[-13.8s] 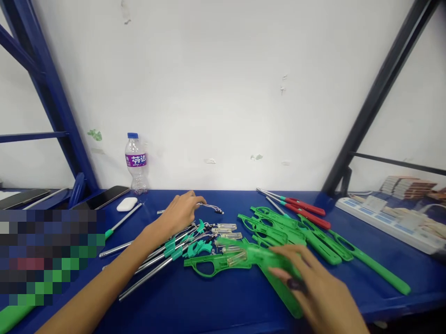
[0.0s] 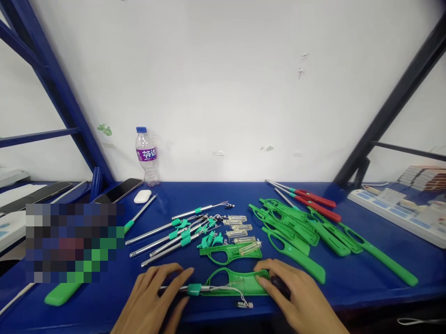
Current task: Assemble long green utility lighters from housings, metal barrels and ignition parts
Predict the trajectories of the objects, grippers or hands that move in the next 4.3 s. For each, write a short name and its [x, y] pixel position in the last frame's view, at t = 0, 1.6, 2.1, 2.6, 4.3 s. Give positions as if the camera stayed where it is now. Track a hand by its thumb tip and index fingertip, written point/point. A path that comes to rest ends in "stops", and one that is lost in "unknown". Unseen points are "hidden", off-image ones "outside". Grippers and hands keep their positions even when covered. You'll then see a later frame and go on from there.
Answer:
clear gas reservoir: [249, 248] [249, 248] [249, 248] [249, 248] [264, 230]
green housing half: [239, 282] [252, 219] stops
green housing cover: [296, 254] [296, 251] [300, 252] [293, 289] hidden
right hand: [260, 276]/[254, 277] [304, 256]/[302, 251] [320, 275]/[311, 255] [323, 297]/[296, 270] [271, 250]/[265, 242]

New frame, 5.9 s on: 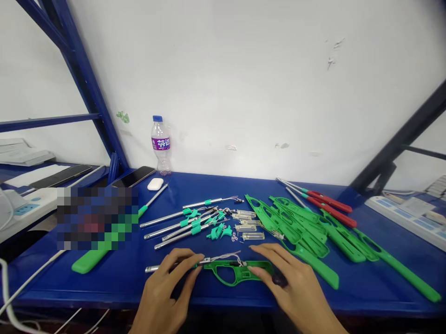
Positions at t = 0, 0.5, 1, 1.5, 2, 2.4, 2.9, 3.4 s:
left hand: [196, 264]/[205, 257] [197, 264]/[203, 257] [198, 264]/[210, 261] [200, 262]/[212, 263] [195, 267]/[207, 259] [200, 264]/[205, 261] [200, 260]/[207, 267] [210, 232]/[212, 230]
right hand: [255, 267]/[249, 253] [249, 269]/[244, 270] [251, 277]/[243, 274] [253, 277]/[245, 276] [255, 276]/[244, 279] [253, 276]/[242, 276] stops

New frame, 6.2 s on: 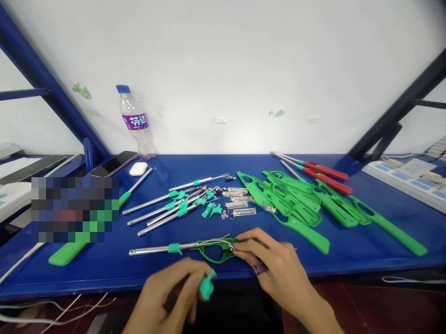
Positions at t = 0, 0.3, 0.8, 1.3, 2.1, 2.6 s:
teal plastic trigger: [207, 286] [218, 253] [220, 250] [226, 248] stops
left hand: [205, 270]/[210, 286] [211, 241]/[220, 246] [194, 249]/[215, 243] [211, 244]/[222, 244] [211, 245]/[221, 244] [200, 241]/[222, 239]

